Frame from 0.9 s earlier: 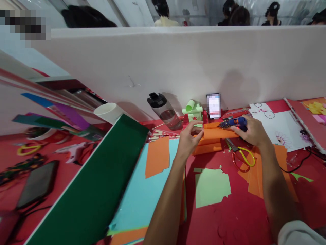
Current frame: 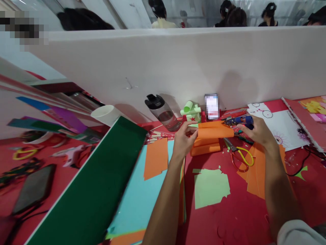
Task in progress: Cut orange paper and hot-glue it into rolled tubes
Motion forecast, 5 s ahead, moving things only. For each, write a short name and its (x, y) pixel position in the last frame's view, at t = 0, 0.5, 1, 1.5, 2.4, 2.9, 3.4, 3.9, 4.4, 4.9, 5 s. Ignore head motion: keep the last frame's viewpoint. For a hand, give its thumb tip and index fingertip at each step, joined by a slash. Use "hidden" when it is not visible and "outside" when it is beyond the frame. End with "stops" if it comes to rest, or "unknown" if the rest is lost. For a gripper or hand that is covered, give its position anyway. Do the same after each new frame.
blue hot glue gun: (241, 120) (235, 123) (235, 122) (243, 120) (244, 118) (239, 120) (232, 122) (229, 123) (234, 122) stops
orange paper tube: (215, 131) (217, 132) (217, 132) (215, 131) (216, 131) (219, 132) (222, 133) (222, 134) (221, 133) stops
left hand: (198, 131)/(197, 124) (201, 131)/(199, 124) (201, 131)/(199, 125) (199, 131)/(197, 124) (199, 132)/(198, 125) (204, 133)/(202, 126) (206, 134)/(205, 126) (207, 134)/(206, 126) (205, 133)/(204, 126) stops
right hand: (237, 125)/(240, 124) (231, 127)/(237, 126) (232, 126)/(238, 125) (239, 124)/(243, 123) (240, 121)/(246, 123) (234, 123)/(240, 124) (228, 126)/(237, 126) (225, 128)/(233, 128) (229, 126)/(237, 127) stops

